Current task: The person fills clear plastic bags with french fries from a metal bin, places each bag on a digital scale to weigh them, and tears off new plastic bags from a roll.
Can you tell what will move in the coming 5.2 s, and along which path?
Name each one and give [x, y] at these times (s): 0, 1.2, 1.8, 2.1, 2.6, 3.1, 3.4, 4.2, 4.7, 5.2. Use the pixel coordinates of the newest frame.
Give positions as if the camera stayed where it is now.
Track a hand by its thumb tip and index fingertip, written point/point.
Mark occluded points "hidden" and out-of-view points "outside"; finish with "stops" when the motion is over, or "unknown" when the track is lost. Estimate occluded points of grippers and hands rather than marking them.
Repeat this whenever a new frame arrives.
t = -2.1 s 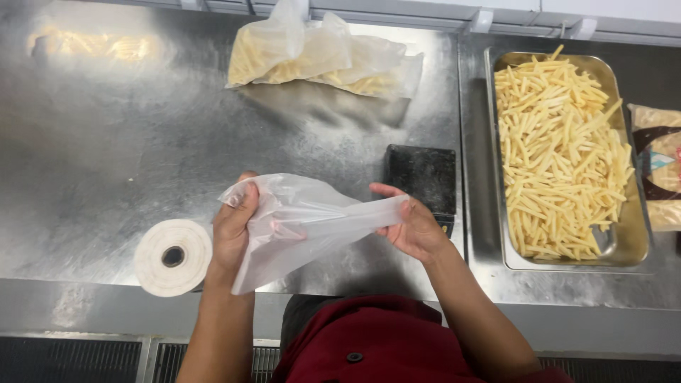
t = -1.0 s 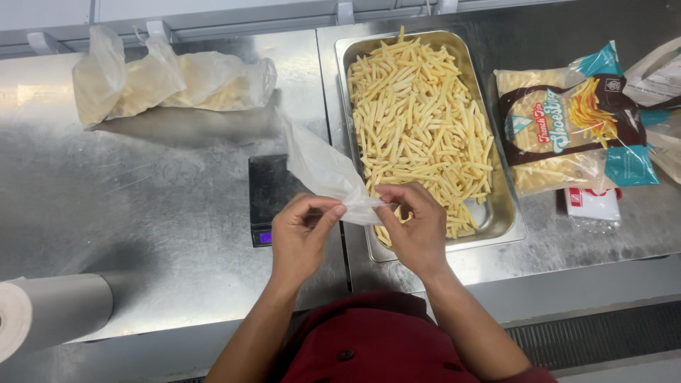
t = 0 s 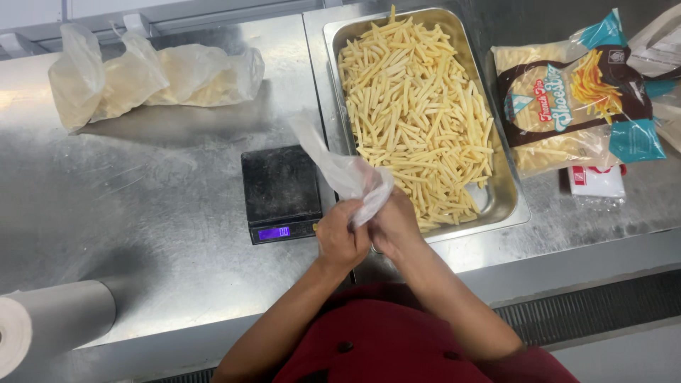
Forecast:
clear plastic bag: [349, 177] [444, 113] [380, 125] [396, 185] [347, 160] [373, 176] [399, 179] [420, 176] [418, 195] [410, 171]
handful of french fries: hidden hidden hidden hidden hidden [444, 171] [480, 142] hidden hidden hidden
left hand: [359, 213]/[357, 200] [429, 282]/[433, 255] [386, 169]/[378, 159] [411, 192]/[399, 138] [371, 174]/[353, 140] [386, 201]/[363, 134] [407, 205]/[392, 136] [425, 202]/[417, 129] [384, 215]/[394, 206] [386, 186]/[389, 177]
right hand: [368, 180]/[359, 172] [483, 128]/[448, 98] [395, 155]/[391, 134] [398, 177]/[396, 172] [405, 204]/[422, 148] [439, 181]/[435, 155] [474, 161]/[465, 135] [468, 147]/[462, 139] [414, 206]/[418, 164] [425, 188]/[434, 161]

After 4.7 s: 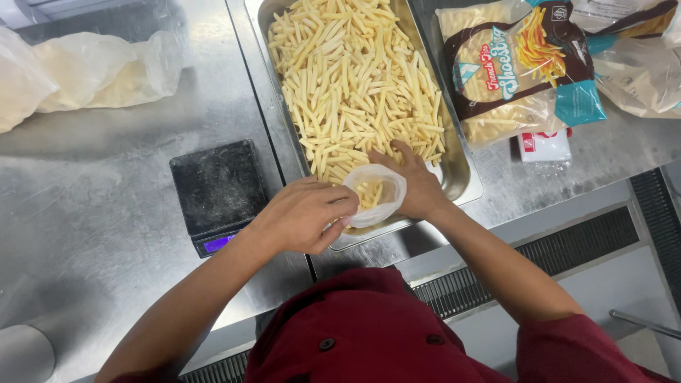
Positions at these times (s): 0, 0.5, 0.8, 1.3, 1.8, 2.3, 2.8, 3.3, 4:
clear plastic bag: [372, 197] [362, 173] [370, 174] [387, 177] [384, 176] [365, 155] [368, 158] [386, 182] [361, 165]
handful of french fries: hidden hidden hidden hidden hidden hidden [414, 158] [389, 145] [391, 151]
left hand: [340, 222]/[349, 211] [338, 191]/[341, 180] [353, 200]/[351, 184] [376, 205]/[375, 191] [371, 201]/[371, 188] [355, 183]/[353, 172] [361, 194]/[360, 179] [383, 195]/[383, 180] [361, 195]/[362, 185]
right hand: [374, 201]/[373, 156] [383, 179]/[390, 150] [413, 160]/[412, 140] [418, 168]/[411, 147] [401, 165]/[385, 143] [393, 205]/[390, 159] [420, 170]/[409, 153] [388, 168]/[377, 140] [424, 145]/[422, 133]

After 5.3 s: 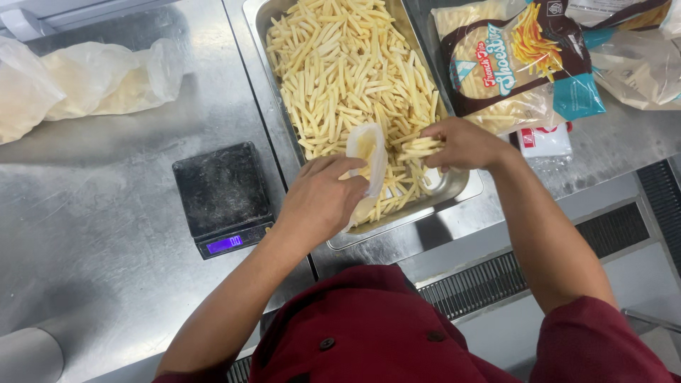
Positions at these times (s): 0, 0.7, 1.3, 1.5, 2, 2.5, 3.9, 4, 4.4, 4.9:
clear plastic bag: [365, 165] [382, 171] [379, 174] [378, 171] [366, 148] [347, 136] [374, 141] [375, 141] [372, 143] [377, 137]
handful of french fries: [419, 148] [385, 168] [377, 165] hidden hidden hidden hidden hidden hidden hidden
left hand: [361, 193]/[362, 189] [383, 197]/[377, 192] [377, 203]/[372, 196] [371, 201]/[367, 195] [347, 184]/[343, 180] [329, 154]/[325, 136] [368, 174]/[370, 167] [368, 173]/[370, 166] [370, 175]/[372, 165] [363, 165]/[362, 156]
right hand: [427, 164]/[425, 158] [398, 190]/[383, 163] [390, 179]/[368, 160] [368, 159]/[355, 133] [396, 119]/[397, 119] [359, 217]/[371, 153] [380, 134]/[372, 114] [381, 132]/[375, 111] [379, 150]/[372, 129] [390, 123]/[403, 115]

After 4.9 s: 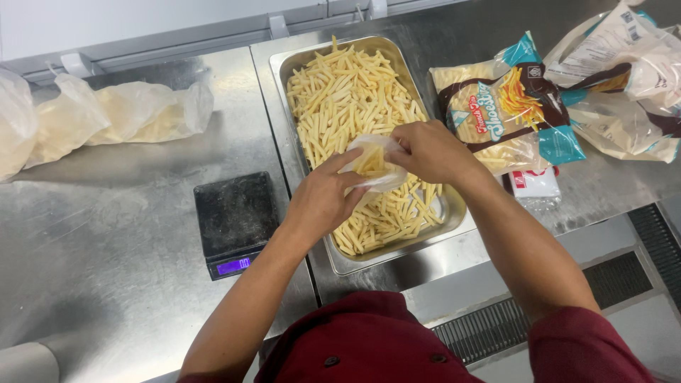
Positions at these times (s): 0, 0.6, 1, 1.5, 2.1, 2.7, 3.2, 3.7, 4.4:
clear plastic bag: [375, 167] [322, 184] [222, 207] [216, 208] [206, 211] [226, 199] [383, 213] [389, 225] [395, 203]
handful of french fries: hidden hidden hidden hidden [392, 219] [406, 189] [387, 155] [396, 199] [407, 175]
left hand: [362, 191]/[361, 184] [321, 193]/[317, 171] [193, 199]/[193, 199] [170, 211]/[126, 206] [152, 204]/[136, 197] [223, 186]/[222, 192] [377, 215]/[374, 212] [383, 221]/[389, 211] [378, 219]/[374, 216]
right hand: [386, 156]/[397, 148] [318, 155]/[321, 160] [367, 232]/[395, 184] [363, 250]/[391, 206] [393, 234]/[395, 218] [399, 192]/[397, 188] [383, 161]/[372, 153] [391, 212]/[388, 204] [400, 186]/[393, 173]

